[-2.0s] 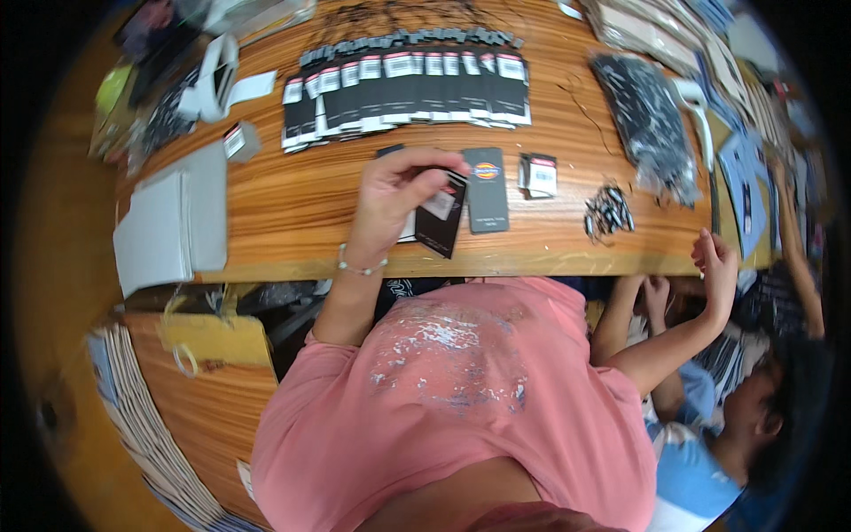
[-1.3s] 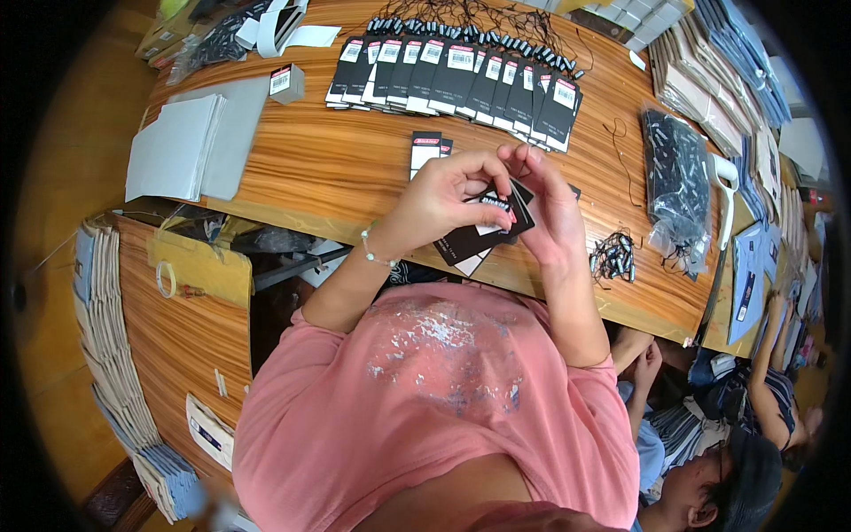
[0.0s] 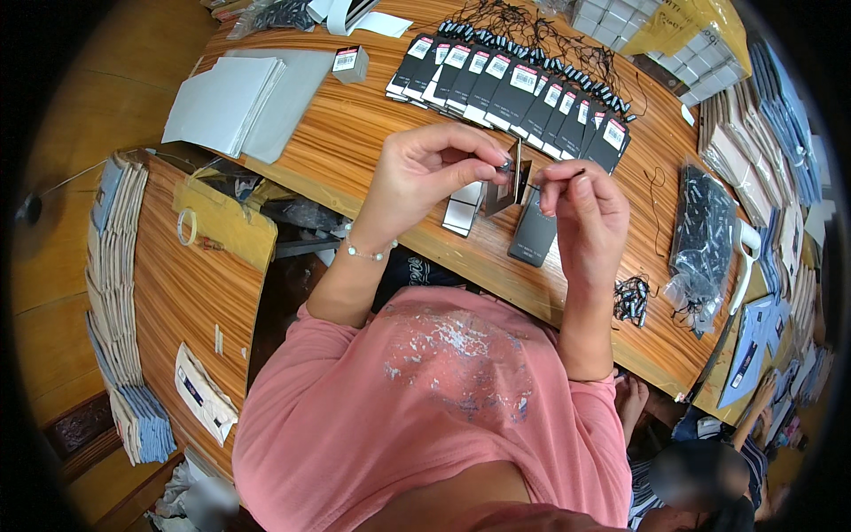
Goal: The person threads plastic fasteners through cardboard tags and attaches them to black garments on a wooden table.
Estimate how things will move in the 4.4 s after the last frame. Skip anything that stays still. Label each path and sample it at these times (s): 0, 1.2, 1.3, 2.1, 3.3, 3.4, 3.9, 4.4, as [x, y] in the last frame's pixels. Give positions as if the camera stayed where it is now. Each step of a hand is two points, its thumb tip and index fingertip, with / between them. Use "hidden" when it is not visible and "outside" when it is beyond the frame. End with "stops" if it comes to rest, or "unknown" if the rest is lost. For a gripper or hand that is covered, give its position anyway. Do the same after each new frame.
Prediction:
bunch of black hang tags: [504, 188] [511, 186] [513, 195] [521, 179] [477, 252] [472, 252] [499, 245] [505, 220]
black string fastener: [505, 169] [477, 144] [477, 143] [488, 147] [504, 197] [506, 202] [517, 209] [553, 144]
left hand: [490, 170]/[497, 152] [444, 130]/[444, 114] [447, 129]/[447, 113] [483, 151]/[486, 133] [502, 203]/[512, 187] [503, 204]/[513, 188] [517, 213]/[527, 200] [521, 163]/[516, 115]
right hand: [577, 177]/[548, 170] [528, 163]/[506, 157] [530, 162]/[505, 157] [555, 180]/[550, 177] [515, 228]/[516, 236] [513, 234]/[515, 229] [524, 230]/[531, 218] [549, 163]/[522, 168]

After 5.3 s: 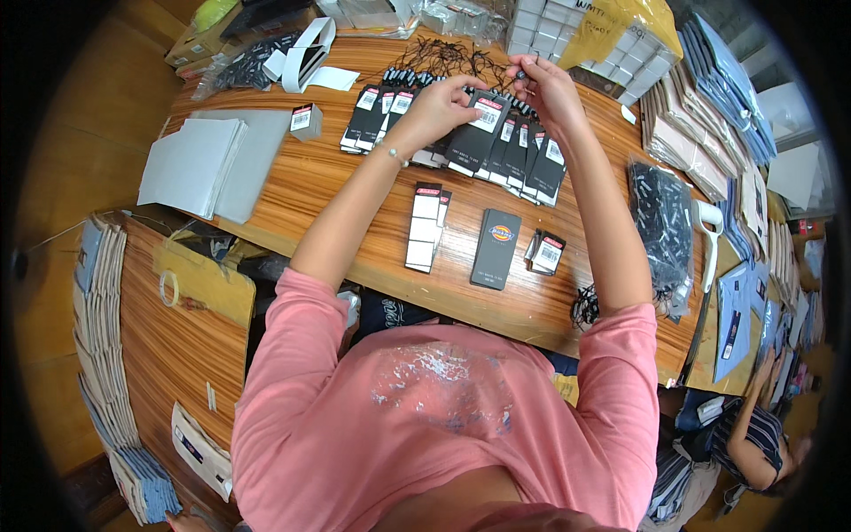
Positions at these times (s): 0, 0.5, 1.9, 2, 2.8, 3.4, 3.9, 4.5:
black Dickies logo tag: [495, 249] [495, 249] [495, 249] [495, 249] [497, 253] [512, 274] [521, 277] [547, 327]
small barcode tag: [547, 254] [547, 254] [547, 254] [547, 254] [551, 254] [518, 261] [520, 266] [557, 327]
black string fastener: hidden hidden hidden hidden hidden hidden [610, 314] [640, 296]
left hand: [482, 116]/[486, 94] [476, 121]/[476, 101] [492, 194]/[500, 147] [497, 227]/[505, 177] [506, 244]/[503, 219] [509, 259]/[513, 237] [511, 256]/[516, 235] [556, 319]/[570, 311]
right hand: [526, 59]/[512, 61] [516, 66]/[504, 74] [589, 257]/[592, 244] [582, 257]/[587, 240] [555, 257]/[557, 242] [524, 272]/[539, 243] [615, 319]/[621, 318] [645, 297]/[647, 280]

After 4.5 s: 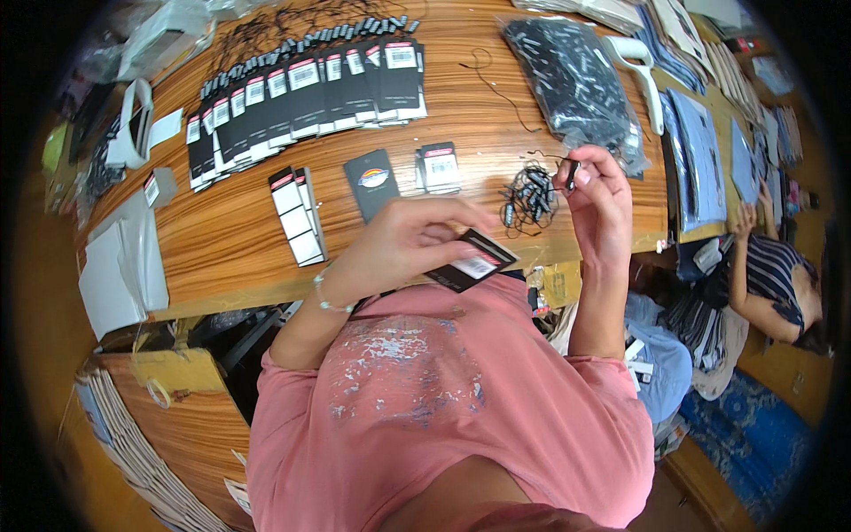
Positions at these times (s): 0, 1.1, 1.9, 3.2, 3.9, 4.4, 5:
black Dickies logo tag: [465, 263] [401, 222] [361, 184] [368, 152] [380, 151] [331, 147] [337, 166]
small barcode tag: [477, 258] [413, 208] [366, 168] [371, 147] [382, 147] hidden hidden
black string fastener: [572, 174] [472, 149] [401, 173] hidden hidden hidden [401, 167]
left hand: [470, 250]/[483, 232] [400, 205]/[406, 180] [354, 163]/[344, 137] [367, 167]/[363, 156] [375, 174]/[369, 159] [361, 182]/[365, 163] [367, 206]/[374, 192]
right hand: [579, 174]/[572, 152] [633, 113]/[624, 61] [427, 152]/[420, 131] [393, 152]/[394, 147] [393, 154]/[405, 131] [394, 160]/[387, 142] [451, 107]/[450, 96]

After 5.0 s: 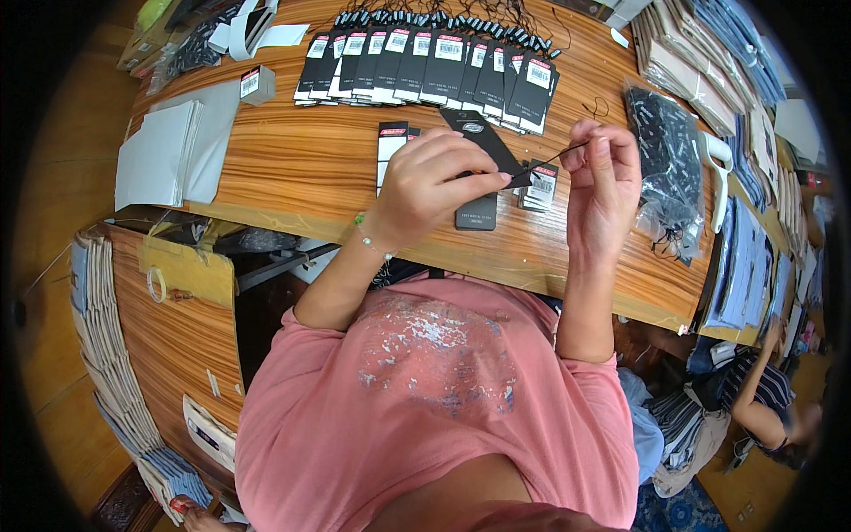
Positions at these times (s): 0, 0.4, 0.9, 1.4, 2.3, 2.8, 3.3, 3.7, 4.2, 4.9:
black Dickies logo tag: [479, 140] [480, 156] [468, 156] [473, 151] [464, 151] [465, 154] [467, 157] [468, 159] [486, 147] [488, 150]
small barcode tag: hidden hidden hidden hidden hidden hidden hidden hidden [496, 149] [478, 159]
black string fastener: [532, 168] [512, 197] hidden hidden hidden hidden [495, 160] [479, 172] [481, 149] [458, 127]
long white tag with red and black header: [390, 157] [391, 172] [410, 173] [480, 162] [487, 172] [449, 121] [474, 141] [475, 143] [481, 146] [489, 149]
left hand: [485, 186]/[500, 177] [394, 145]/[389, 111] [411, 152]/[406, 125] [467, 176]/[464, 157] [479, 194]/[479, 174] [464, 185]/[484, 170] [456, 152]/[464, 137] [479, 203]/[460, 194] [481, 160]/[474, 148] [440, 135]/[448, 122]
right hand: [594, 140]/[595, 131] [529, 170]/[532, 149] [484, 180]/[489, 161] [498, 174]/[518, 157] [498, 174]/[515, 152] [511, 167]/[505, 162] [540, 141]/[535, 138] [542, 137]/[534, 131] [571, 143]/[561, 132] [550, 155]/[556, 132]

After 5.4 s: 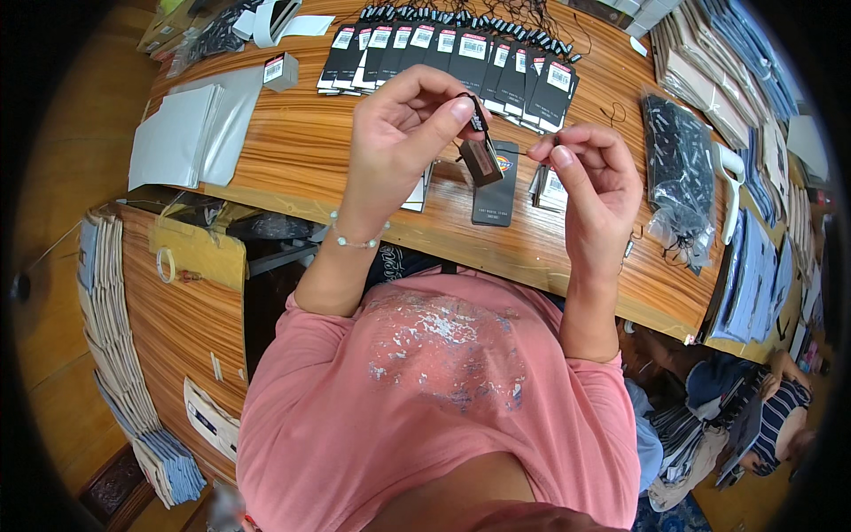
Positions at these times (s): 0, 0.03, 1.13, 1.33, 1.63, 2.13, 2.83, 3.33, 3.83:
black Dickies logo tag: [480, 160] [479, 157] [488, 179] [484, 187] [484, 211] [493, 210] [497, 223] [498, 216] [526, 213]
small barcode tag: [483, 160] [481, 156] hidden hidden hidden [495, 205] [500, 217] [499, 210] [529, 199]
black string fastener: [475, 114] [475, 112] [499, 134] [500, 138] [501, 152] [508, 175] [517, 184] [516, 181] [569, 131]
left hand: [460, 103]/[467, 97] [461, 102]/[469, 94] [486, 135]/[498, 108] [492, 140]/[501, 115] [496, 158]/[504, 136] [504, 184]/[512, 161] [511, 193]/[520, 169] [510, 191]/[520, 170] [509, 164]/[507, 107]
right hand: [558, 152]/[561, 132] [557, 151]/[559, 130] [524, 159]/[537, 141] [523, 163]/[538, 146] [524, 183]/[540, 163] [518, 201]/[533, 165] [524, 213]/[539, 186] [524, 203]/[542, 171] [556, 146]/[542, 143]

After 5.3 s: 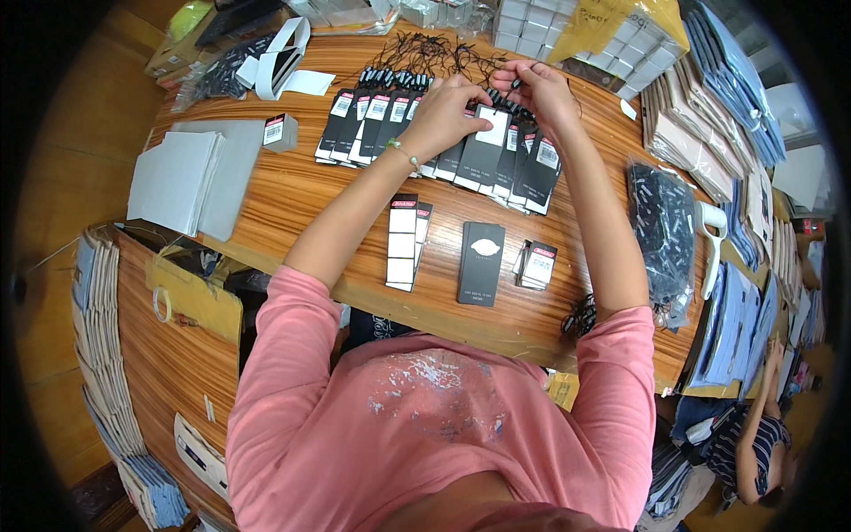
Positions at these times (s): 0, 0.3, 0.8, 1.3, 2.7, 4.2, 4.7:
black string fastener: [513, 85] [513, 88] [500, 99] hidden hidden hidden hidden
black Dickies logo tag: [480, 263] [480, 263] [480, 263] [480, 263] [494, 294] [514, 324] [504, 321]
small barcode tag: [539, 263] [539, 263] [539, 263] [539, 263] [511, 284] [523, 320] [513, 319]
left hand: [487, 124]/[486, 103] [485, 128]/[482, 108] [465, 127]/[461, 103] [457, 210]/[455, 176] [495, 277]/[505, 251] [520, 315]/[531, 307] [510, 313]/[520, 306]
right hand: [522, 63]/[508, 65] [521, 63]/[507, 69] [514, 61]/[503, 69] [563, 57]/[556, 52] [533, 285]/[549, 258] [595, 325]/[594, 311] [645, 348]/[648, 329]

